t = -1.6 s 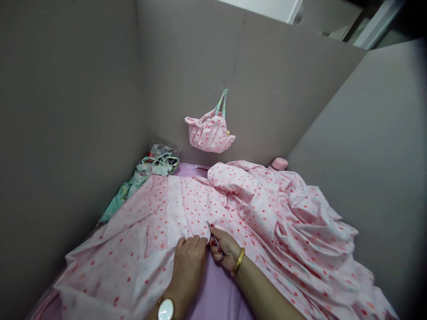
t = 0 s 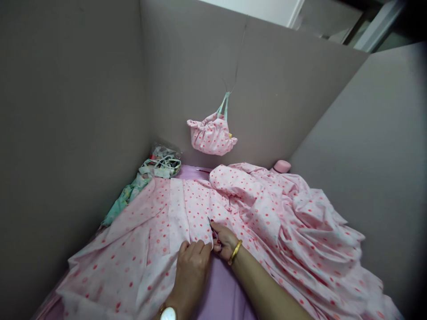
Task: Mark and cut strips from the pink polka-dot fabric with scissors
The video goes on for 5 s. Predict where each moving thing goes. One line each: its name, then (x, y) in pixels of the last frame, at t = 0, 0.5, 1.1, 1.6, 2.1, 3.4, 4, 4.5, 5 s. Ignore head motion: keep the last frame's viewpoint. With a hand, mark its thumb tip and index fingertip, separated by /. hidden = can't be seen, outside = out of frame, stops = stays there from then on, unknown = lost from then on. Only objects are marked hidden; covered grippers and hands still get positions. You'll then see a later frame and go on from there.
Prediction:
small scissors: (213, 228) (212, 229) (212, 228) (212, 228) (211, 228) (209, 227) (208, 223) (209, 221) (208, 219)
left hand: (205, 251)/(212, 253) (205, 251)/(213, 253) (205, 250)/(213, 254) (204, 250)/(212, 248) (200, 233)/(203, 223) (202, 230)/(206, 235) (203, 231)/(207, 234) stops
right hand: (210, 222)/(212, 230) (208, 224)/(212, 230) (208, 222)/(212, 229) (211, 221)/(212, 230) (210, 221)/(210, 228) (208, 221)/(210, 228) (208, 218)/(209, 224) (206, 213)/(208, 221) (205, 211)/(208, 219)

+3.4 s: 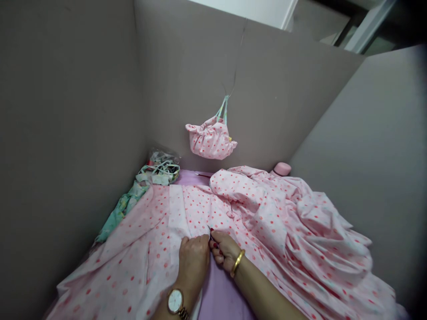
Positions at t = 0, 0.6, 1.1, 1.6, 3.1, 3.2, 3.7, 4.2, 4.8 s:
small scissors: (211, 236) (211, 232) (211, 231) (211, 228) (210, 226) (210, 226) (210, 225) stops
left hand: (205, 241)/(210, 246) (206, 242)/(211, 245) (206, 242)/(211, 243) (206, 242)/(212, 242) (205, 243)/(212, 244) (205, 243)/(212, 244) (204, 243)/(212, 242) (204, 243)/(212, 240) (202, 241)/(211, 236)
right hand: (210, 230)/(213, 238) (210, 227)/(212, 234) (208, 222)/(211, 230) (207, 219)/(211, 228) (208, 221)/(209, 228) (207, 220)/(208, 227) (205, 220)/(208, 225) (204, 218)/(207, 222) (206, 215)/(209, 221)

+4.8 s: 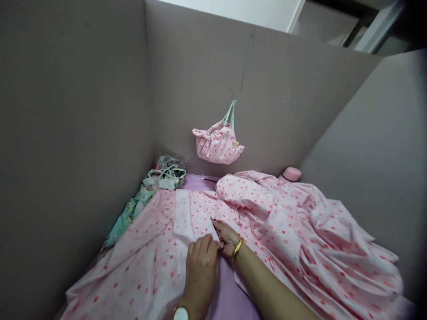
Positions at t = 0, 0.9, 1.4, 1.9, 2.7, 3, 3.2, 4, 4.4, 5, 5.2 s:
pink polka-dot fabric: (234, 220) (229, 216) (253, 221) (284, 301) (285, 317) (288, 319) (287, 317) (276, 307) (280, 316) stops
small scissors: (217, 229) (234, 208) (259, 208) (302, 282) outside outside outside (222, 248) (226, 234) outside outside
left hand: (210, 250)/(219, 245) (144, 222)/(138, 220) (117, 230)/(118, 231) outside outside outside outside outside outside outside outside
right hand: (213, 221)/(216, 228) (237, 215)/(233, 210) (262, 212)/(257, 212) (308, 292)/(298, 284) outside outside outside (219, 254)/(222, 249) (229, 239)/(226, 236) outside outside

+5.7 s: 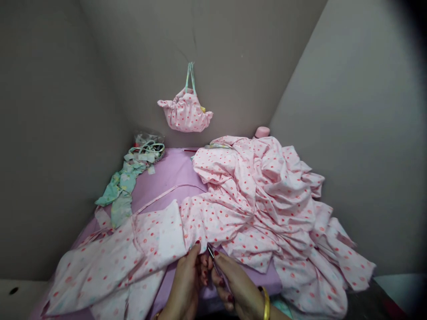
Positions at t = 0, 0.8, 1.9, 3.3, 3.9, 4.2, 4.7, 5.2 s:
small scissors: (216, 264) (217, 260) (214, 258) (213, 254) (213, 255) (213, 254) (212, 250) (212, 247)
right hand: (213, 251)/(211, 269) (215, 245)/(210, 263) (211, 247)/(211, 262) (210, 245)/(208, 259) (213, 249)/(208, 258) (213, 249)/(208, 258) (213, 245)/(209, 256) (211, 243)/(208, 254)

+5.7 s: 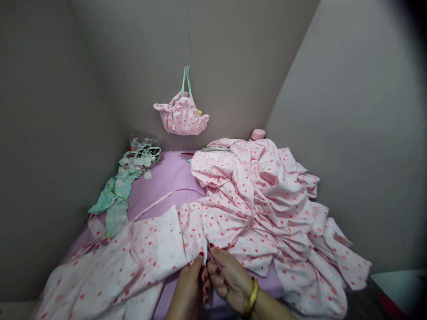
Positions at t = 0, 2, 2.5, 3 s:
pink polka-dot fabric: (223, 222) hidden (224, 210) (225, 213)
small scissors: (211, 252) (209, 225) (210, 225) (208, 230)
right hand: (212, 245)/(209, 262) (210, 219)/(206, 229) (209, 219)/(205, 227) (207, 222)/(203, 233)

